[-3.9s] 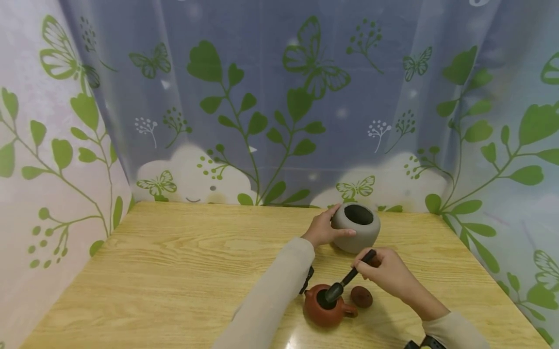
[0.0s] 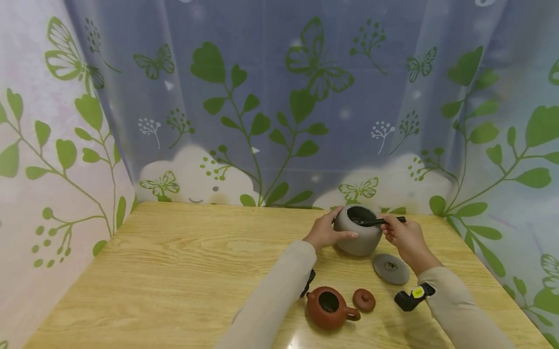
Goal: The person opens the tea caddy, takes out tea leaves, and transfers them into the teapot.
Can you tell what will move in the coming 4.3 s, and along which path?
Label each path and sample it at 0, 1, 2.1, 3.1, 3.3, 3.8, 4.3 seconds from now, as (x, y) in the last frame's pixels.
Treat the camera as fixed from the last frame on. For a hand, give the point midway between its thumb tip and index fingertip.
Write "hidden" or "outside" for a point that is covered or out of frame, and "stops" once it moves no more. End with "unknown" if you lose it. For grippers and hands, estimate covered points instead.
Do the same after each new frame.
black tea scoop: (380, 221) (377, 219) (381, 221) (389, 220) (387, 226) (369, 260) (360, 275)
right hand: (378, 213) (367, 217) (381, 213) (393, 212) (390, 218) (372, 246) (362, 259)

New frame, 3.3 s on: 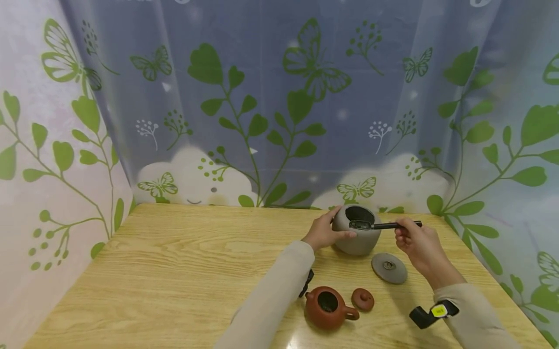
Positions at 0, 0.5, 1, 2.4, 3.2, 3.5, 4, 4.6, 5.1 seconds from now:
black tea scoop: (385, 226) (366, 257) (357, 272) (364, 264) (356, 272) (353, 275) (351, 278) (352, 282) (344, 282)
right hand: (388, 218) (370, 246) (360, 258) (367, 252) (360, 270) (359, 275) (358, 278) (358, 277) (356, 272)

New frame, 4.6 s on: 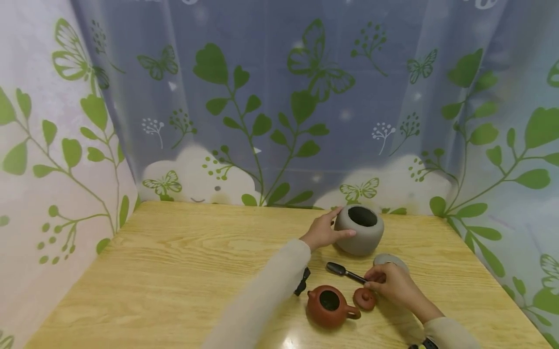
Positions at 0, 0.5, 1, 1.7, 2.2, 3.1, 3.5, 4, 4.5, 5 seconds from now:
red clay teapot lid: (364, 299) (364, 299) (364, 298) (364, 299) (363, 298) (334, 293) (330, 299) stops
left hand: (344, 216) (332, 227) (322, 259) (325, 290) stops
right hand: (360, 277) (358, 272) (357, 285) (357, 290) (356, 289) (331, 283) (324, 291) (323, 291) (326, 287) (355, 262)

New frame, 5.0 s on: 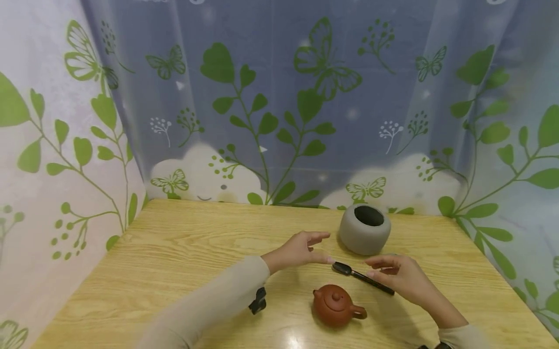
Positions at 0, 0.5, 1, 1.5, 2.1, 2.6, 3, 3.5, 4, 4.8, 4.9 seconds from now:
gray tea caddy lid with metal ring: (398, 268) (398, 268) (398, 268) (398, 268) (397, 267) (403, 263) (407, 247) (406, 228) (384, 217) (367, 214) (367, 214)
left hand: (330, 242) (339, 219) (346, 215) (352, 218) stops
right hand: (361, 262) (386, 251) (390, 257) (390, 261) (391, 262) (396, 257) (401, 242) (400, 224) (379, 213) (366, 211) (365, 210)

